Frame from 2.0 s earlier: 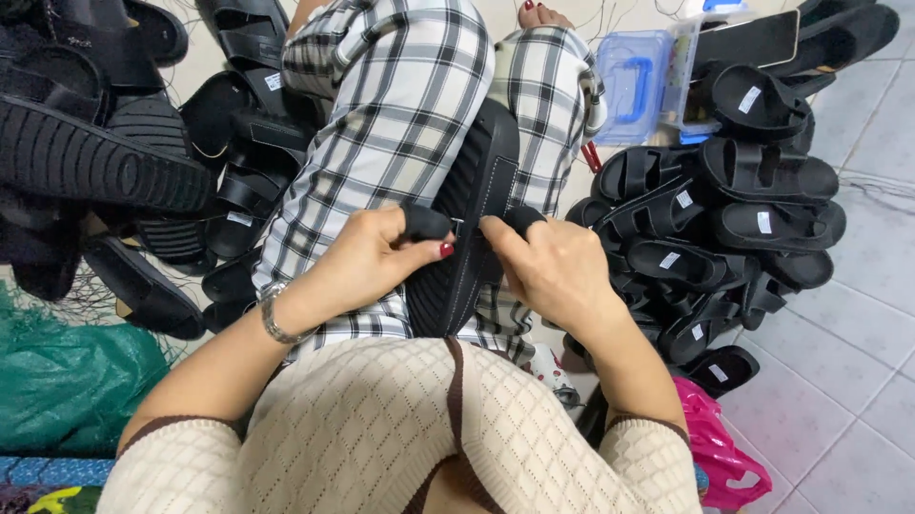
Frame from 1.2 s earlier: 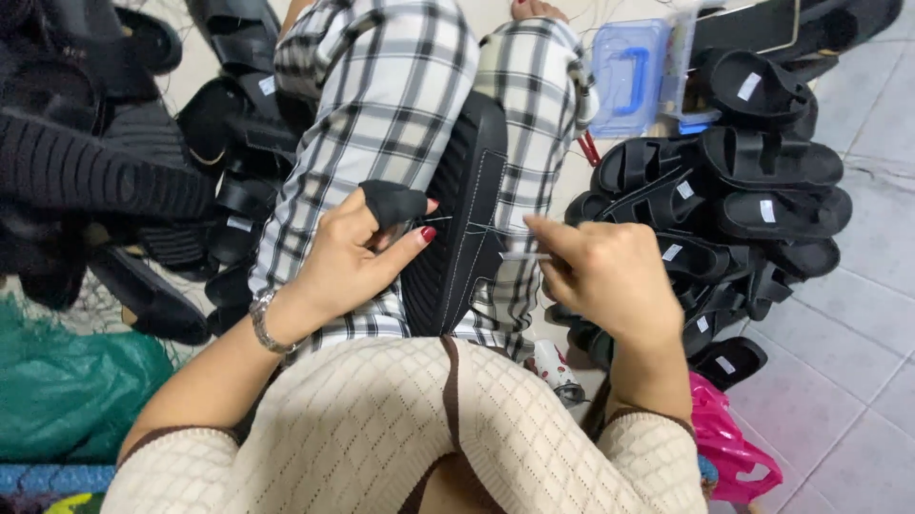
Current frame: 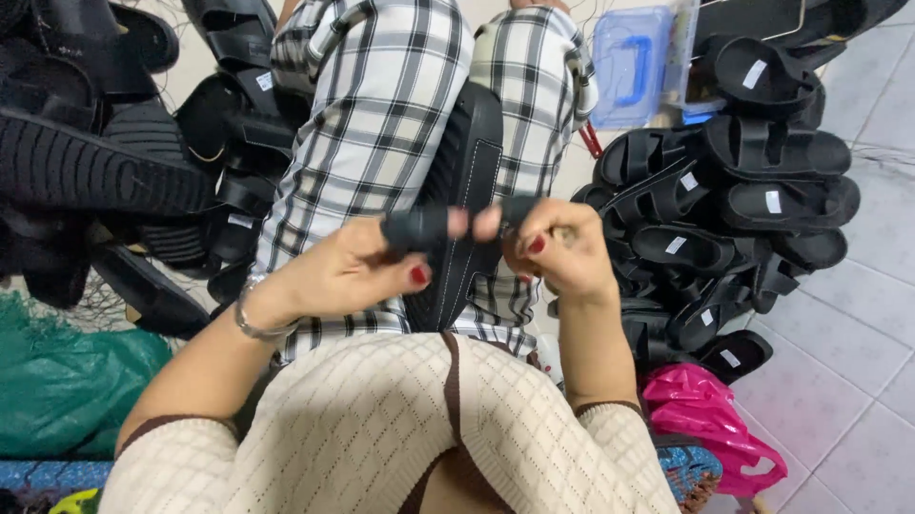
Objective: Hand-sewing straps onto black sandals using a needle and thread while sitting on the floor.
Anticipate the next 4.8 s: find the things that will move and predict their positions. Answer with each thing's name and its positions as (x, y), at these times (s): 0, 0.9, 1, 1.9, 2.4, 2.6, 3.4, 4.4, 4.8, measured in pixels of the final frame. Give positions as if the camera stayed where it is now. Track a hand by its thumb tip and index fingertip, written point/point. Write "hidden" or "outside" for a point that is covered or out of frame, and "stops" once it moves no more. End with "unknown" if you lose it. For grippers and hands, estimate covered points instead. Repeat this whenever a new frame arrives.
wooden-handled sewing awl: (558, 236) (524, 223) (526, 222) (531, 223) (508, 228) (561, 265) (534, 237) (502, 239) (506, 203)
thin sewing thread: (454, 216) (429, 213) (430, 212) (444, 211) (452, 210) (476, 216) (472, 221) (443, 205) (426, 196)
left hand: (426, 271)/(461, 221) (427, 257)/(442, 122) (435, 260)/(463, 123) (389, 236)/(411, 216) (462, 258)/(441, 205) (455, 257)/(440, 182) (461, 259)/(451, 173) (439, 239)/(439, 191) (376, 194)/(384, 175)
right hand: (518, 242)/(519, 254) (518, 236)/(485, 203) (522, 241)/(485, 203) (564, 293)/(540, 267) (526, 246)/(500, 216) (569, 287)/(548, 254) (490, 248)/(493, 248) (493, 260)/(488, 241) (520, 201)/(523, 195)

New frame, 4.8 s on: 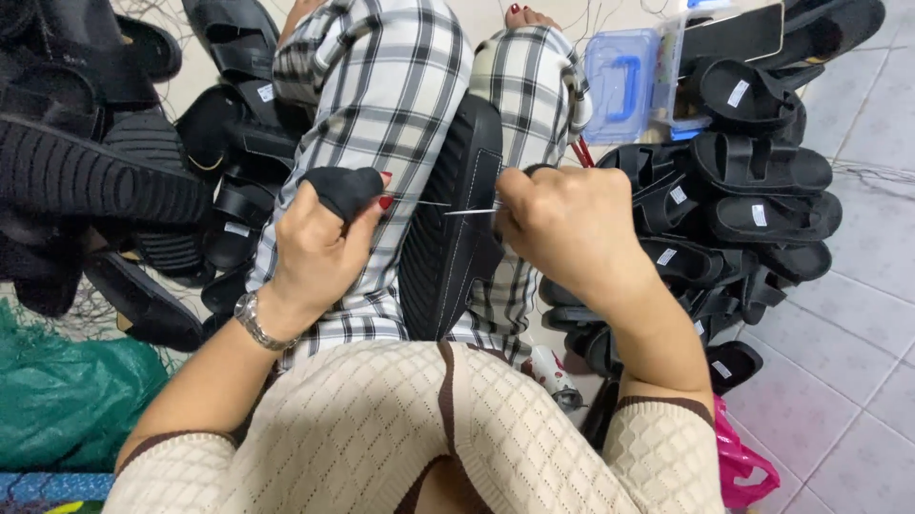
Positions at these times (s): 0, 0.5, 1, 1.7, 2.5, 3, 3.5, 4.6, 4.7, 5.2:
wooden-handled sewing awl: (503, 210) (570, 212) (544, 203) (563, 225) (518, 258) (713, 240) (552, 209) (603, 199) (621, 200) (524, 230)
thin sewing thread: (426, 203) (463, 209) (457, 197) (474, 208) (474, 212) (465, 199) (465, 208) (469, 190) (462, 199) (440, 223)
left hand: (377, 201)/(385, 182) (393, 203)/(384, 190) (405, 213)/(394, 179) (455, 249)/(414, 156) (402, 218)/(399, 198) (142, 128)/(119, 103) (446, 231)/(433, 191) (324, 280)/(356, 218) (228, 151)/(196, 169) (432, 258)/(470, 123)
right hand: (517, 208)/(519, 202) (508, 227)/(526, 177) (540, 214)/(537, 194) (501, 245)/(523, 184) (519, 227)/(507, 215) (695, 214)/(721, 172) (521, 203)/(511, 216) (565, 186)/(592, 132) (610, 206)/(613, 170) (514, 246)/(482, 209)

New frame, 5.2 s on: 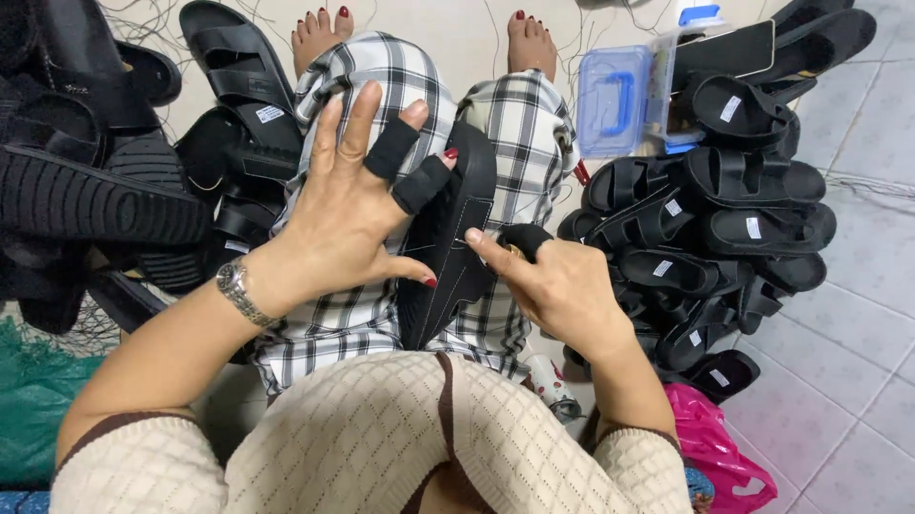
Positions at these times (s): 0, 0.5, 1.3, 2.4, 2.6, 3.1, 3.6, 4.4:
wooden-handled sewing awl: (515, 251) (512, 268) (498, 239) (528, 305) (517, 277) (632, 241) (549, 266) (534, 268)
thin sewing thread: (432, 246) (433, 253) (444, 239) (481, 255) (474, 240) (469, 234) stops
left hand: (425, 279)/(458, 148) (428, 282)/(466, 170) (427, 243)/(431, 217) (456, 268)/(444, 203) (431, 254)/(428, 218) (337, 208)/(334, 189) (417, 251)/(398, 202) (412, 226)/(399, 190)
right hand: (506, 266)/(473, 231) (513, 278)/(475, 239) (487, 235)/(488, 227) (519, 312)/(514, 298) (521, 257)/(500, 233) (610, 205)/(609, 206) (512, 245)/(515, 232) (536, 265)/(519, 207)

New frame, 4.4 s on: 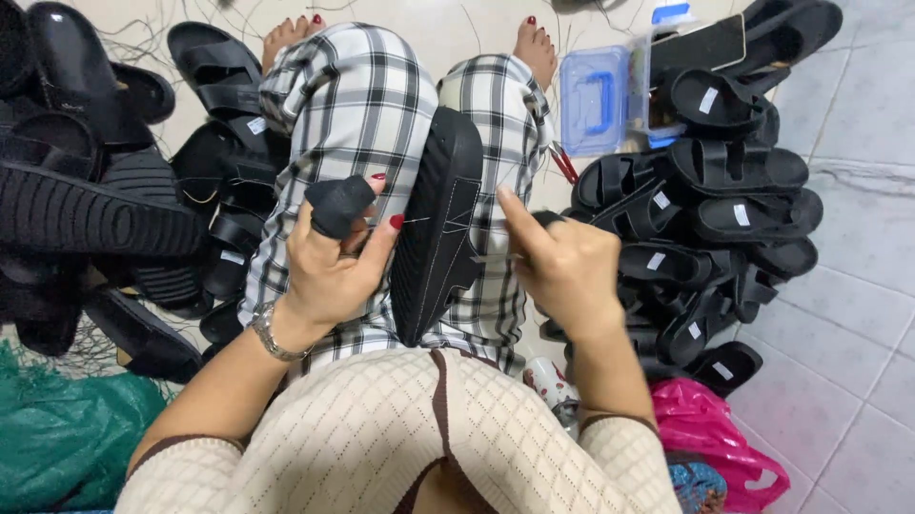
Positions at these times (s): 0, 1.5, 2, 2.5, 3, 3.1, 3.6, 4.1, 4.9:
wooden-handled sewing awl: (518, 257) (547, 235) (513, 238) (507, 246) (481, 220) (477, 219) (545, 282) (520, 250) (565, 234)
thin sewing thread: (449, 223) (435, 218) (426, 231) (422, 232) (413, 232) (422, 231) (465, 228) (459, 226) (453, 210)
left hand: (395, 219)/(380, 183) (186, 152)/(162, 144) (422, 269)/(444, 143) (425, 272)/(454, 152) (404, 258)/(386, 247) (381, 269)/(403, 258) (439, 251)/(422, 209) (434, 268)/(424, 193) (375, 208)/(339, 147)
right hand: (520, 255)/(499, 197) (539, 240)/(526, 192) (500, 249)/(466, 217) (509, 265)/(468, 218) (474, 220)/(482, 207) (473, 223)/(472, 211) (546, 303)/(506, 225) (486, 271)/(491, 262) (536, 217)/(545, 175)

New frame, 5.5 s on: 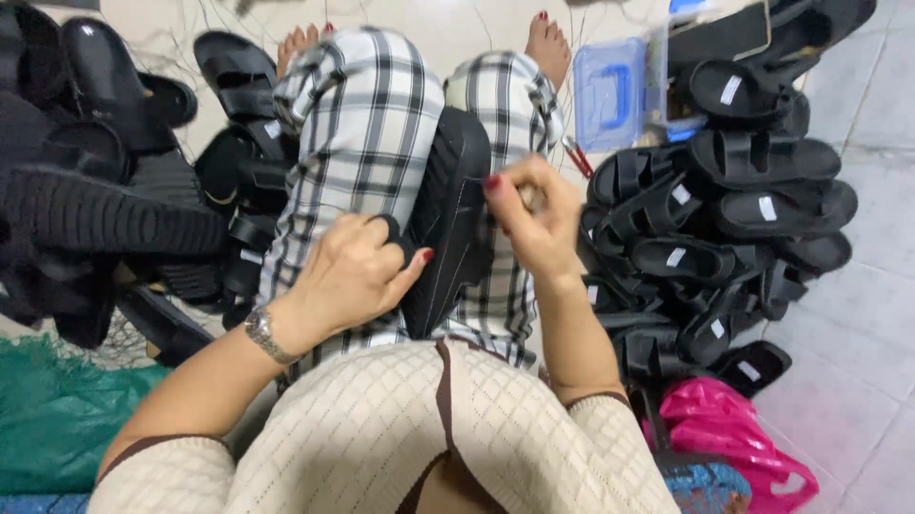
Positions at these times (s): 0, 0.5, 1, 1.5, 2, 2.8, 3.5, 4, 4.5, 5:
wooden-handled sewing awl: (529, 197) (518, 226) (515, 228) (485, 215) (490, 213) (518, 234) (511, 236) (627, 220) (548, 202) (529, 227)
thin sewing thread: (460, 214) (436, 216) (421, 218) (429, 220) (437, 222) (461, 210) (467, 210) (452, 196) (459, 212) (442, 203)
left hand: (434, 258)/(386, 270) (278, 144)/(231, 116) (434, 254)/(447, 138) (439, 244)/(428, 147) (450, 254)/(433, 218) (431, 254)/(422, 185) (447, 239)/(431, 187) (321, 174)/(286, 126) (434, 228)/(372, 223) (203, 130)/(173, 146)
right hand: (491, 178)/(494, 192) (504, 235)/(476, 202) (517, 251)/(471, 201) (474, 218)/(466, 189) (486, 216)/(484, 199) (490, 227)/(480, 206) (484, 229)/(485, 222) (587, 182)/(600, 158) (525, 190)/(511, 205) (528, 232)/(498, 190)

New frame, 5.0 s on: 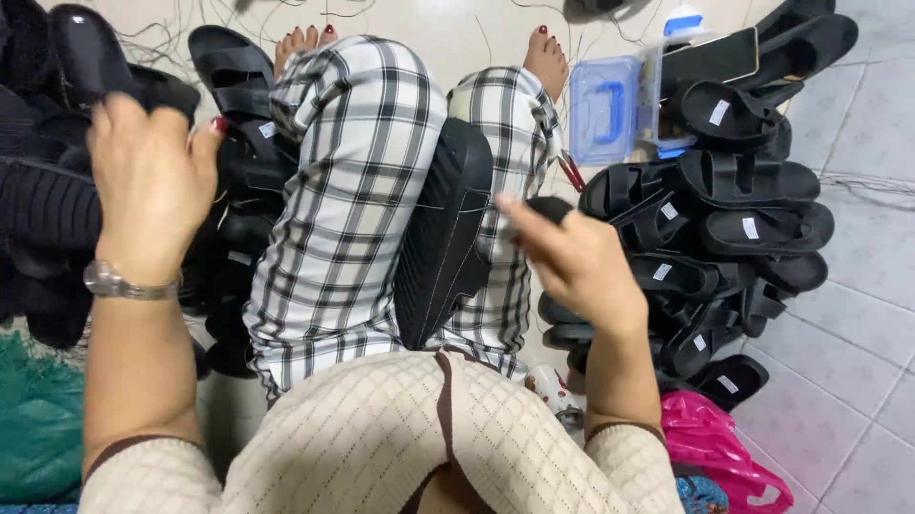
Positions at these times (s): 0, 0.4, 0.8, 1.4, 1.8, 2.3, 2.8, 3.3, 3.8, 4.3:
wooden-handled sewing awl: (532, 236) (526, 221) (519, 227) (500, 214) (500, 222) (487, 207) (544, 261) (522, 225) (497, 215) (499, 196)
thin sewing thread: (446, 208) (434, 209) (436, 216) (434, 209) (432, 217) (423, 207) (433, 209) (429, 209) (430, 213) (433, 193)
left hand: (208, 125)/(176, 140) (430, 247)/(449, 104) (446, 247)/(456, 144) (444, 246)/(451, 133) (438, 258)/(456, 147) (449, 252)/(445, 117) (455, 245)/(456, 127) (443, 254)/(455, 131) (433, 262)/(459, 158) (406, 255)/(391, 106)
right hand: (529, 240)/(504, 197) (520, 231)/(485, 199) (520, 244)/(484, 200) (509, 226)/(497, 198) (502, 217)/(493, 202) (483, 210)/(482, 191) (544, 266)/(509, 225) (522, 238)/(481, 195) (505, 223)/(474, 208) (499, 212)/(471, 179)

